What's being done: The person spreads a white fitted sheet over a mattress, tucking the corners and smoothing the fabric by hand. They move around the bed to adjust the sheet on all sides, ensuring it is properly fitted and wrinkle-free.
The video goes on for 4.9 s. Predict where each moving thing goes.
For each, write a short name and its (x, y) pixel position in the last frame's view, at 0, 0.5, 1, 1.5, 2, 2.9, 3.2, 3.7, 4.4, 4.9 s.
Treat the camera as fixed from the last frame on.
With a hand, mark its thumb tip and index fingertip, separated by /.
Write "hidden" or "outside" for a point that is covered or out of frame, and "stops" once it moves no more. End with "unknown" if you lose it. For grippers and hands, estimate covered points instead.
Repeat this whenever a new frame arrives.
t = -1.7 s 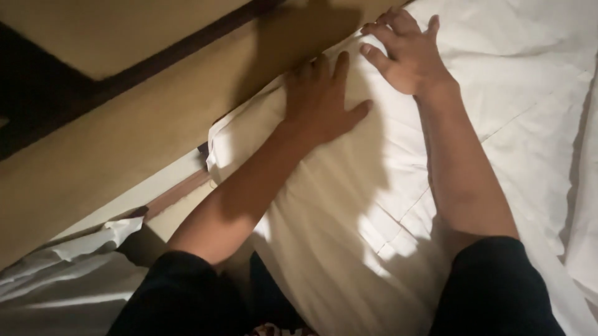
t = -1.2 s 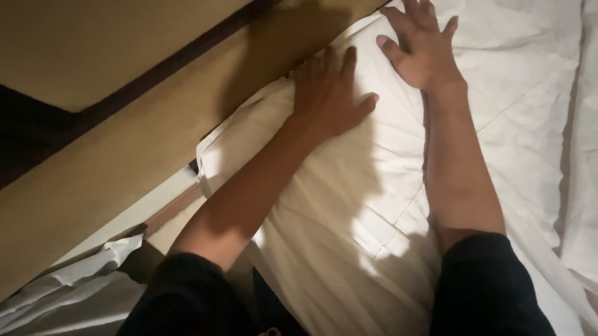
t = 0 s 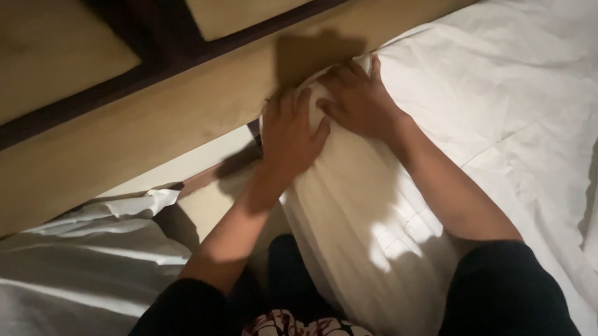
white fitted sheet: (448, 159) (448, 156) (439, 199) (442, 209) (428, 219) (418, 251) (417, 246) (417, 239) (420, 246) (419, 244)
left hand: (326, 122)/(308, 86) (308, 133)/(283, 99) (352, 167)/(338, 116) (434, 249)/(435, 196) (433, 263)/(437, 213) (447, 277)/(446, 231) (448, 277)/(449, 232) (443, 266)/(451, 233) (444, 267)/(448, 235) (447, 267)/(444, 222)
right hand: (323, 106)/(323, 79) (296, 118)/(287, 94) (399, 152)/(416, 111) (466, 275)/(505, 237) (455, 273)/(488, 240) (453, 267)/(483, 234) (452, 264)/(483, 230) (451, 258)/(480, 227) (451, 257)/(477, 227) (450, 267)/(469, 234)

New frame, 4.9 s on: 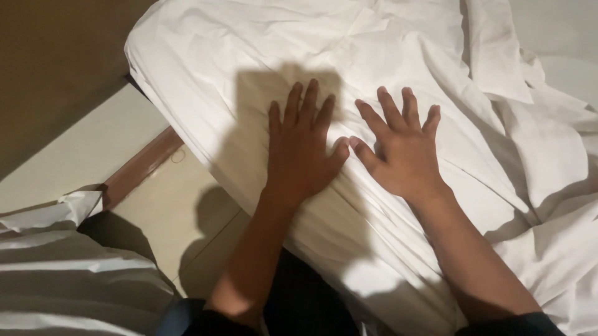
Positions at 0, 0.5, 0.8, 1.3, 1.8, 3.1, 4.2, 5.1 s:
white fitted sheet: (374, 177) (378, 174) (377, 171) (335, 140) stops
left hand: (345, 142)/(328, 97) (343, 142)/(327, 101) (339, 142)/(326, 105) (332, 125)/(318, 75) unknown
right hand: (351, 143)/(359, 104) (356, 143)/(362, 103) (357, 145)/(361, 104) (374, 130)/(392, 55) unknown

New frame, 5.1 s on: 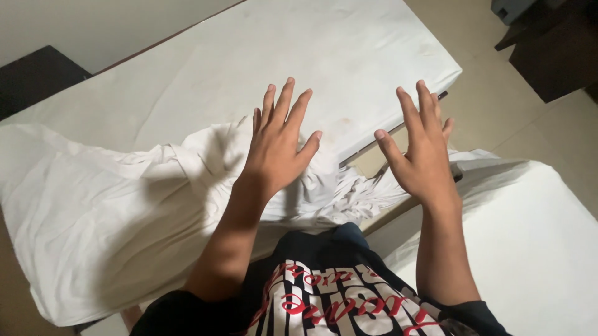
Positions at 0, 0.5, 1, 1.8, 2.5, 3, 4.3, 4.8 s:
left hand: (318, 136)/(307, 92) (412, 88)/(403, 47) (496, 63)/(500, 24) outside outside outside outside outside
right hand: (376, 133)/(399, 92) (469, 86)/(491, 46) (557, 66)/(584, 30) outside outside outside outside outside

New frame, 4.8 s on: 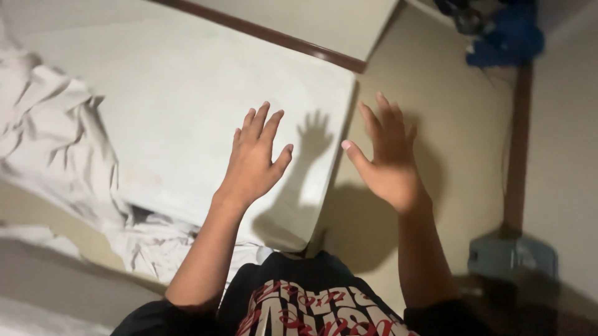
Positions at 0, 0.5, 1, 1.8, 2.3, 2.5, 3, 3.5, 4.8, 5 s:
white fitted sheet: (65, 149) (65, 149) (65, 149) (65, 149) (65, 149) (65, 149) (65, 149) (65, 149) (78, 174) (86, 168)
left hand: (289, 148)/(279, 112) (277, 159)/(250, 132) (220, 220)/(180, 207) (118, 252)/(68, 245) (158, 224)/(103, 220) (169, 215)/(116, 216) (121, 209)/(63, 210) (77, 182)/(30, 184) (103, 195)/(86, 193) (105, 195)/(90, 196)
right hand: (346, 146)/(363, 104) (324, 130)/(316, 89) (258, 175)/(235, 139) (142, 206)/(108, 173) (179, 174)/(143, 142) (190, 164)/(151, 134) (140, 167)/(100, 127) (102, 158)/(59, 124) (104, 164)/(96, 162) (116, 153)/(109, 151)

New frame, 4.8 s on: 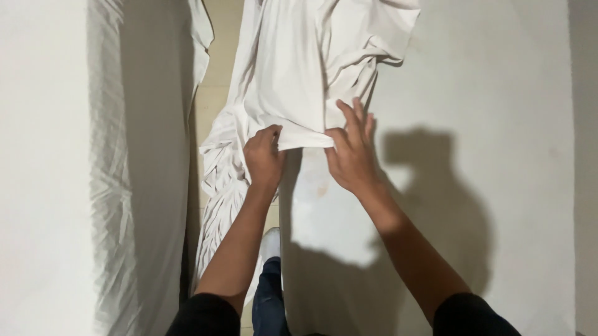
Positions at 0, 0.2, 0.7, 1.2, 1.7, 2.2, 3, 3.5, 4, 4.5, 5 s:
white fitted sheet: (294, 84) (311, 103) (365, 225) outside (318, 89) stops
left hand: (282, 145)/(279, 128) (287, 170)/(281, 158) (363, 292)/(359, 287) outside outside outside outside outside outside outside outside
right hand: (328, 144)/(328, 135) (354, 166)/(354, 158) (428, 255)/(416, 243) outside/(489, 332) outside outside/(440, 330) outside outside outside outside (176, 318)/(220, 242)

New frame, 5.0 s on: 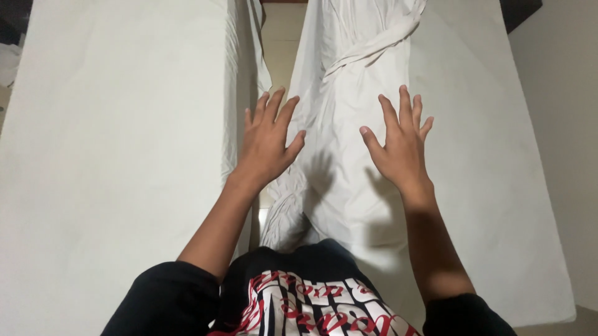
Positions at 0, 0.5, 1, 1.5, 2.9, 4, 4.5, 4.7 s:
white fitted sheet: (346, 121) (346, 121) (346, 121) (346, 121) (346, 121) (344, 114) (347, 89) (348, 87)
left hand: (301, 134)/(294, 98) (312, 98)/(303, 63) (278, 51)/(272, 16) (268, 17)/outside (337, 28)/(337, 9) (335, 44)/(335, 38) (363, 33)/(363, 25) (369, 44)/(367, 35)
right hand: (362, 130)/(381, 99) (372, 96)/(388, 64) (332, 54)/(351, 25) (320, 31)/(343, 4) (358, 38)/(367, 21) (376, 30)/(378, 22) (384, 27)/(382, 16) (397, 11)/outside

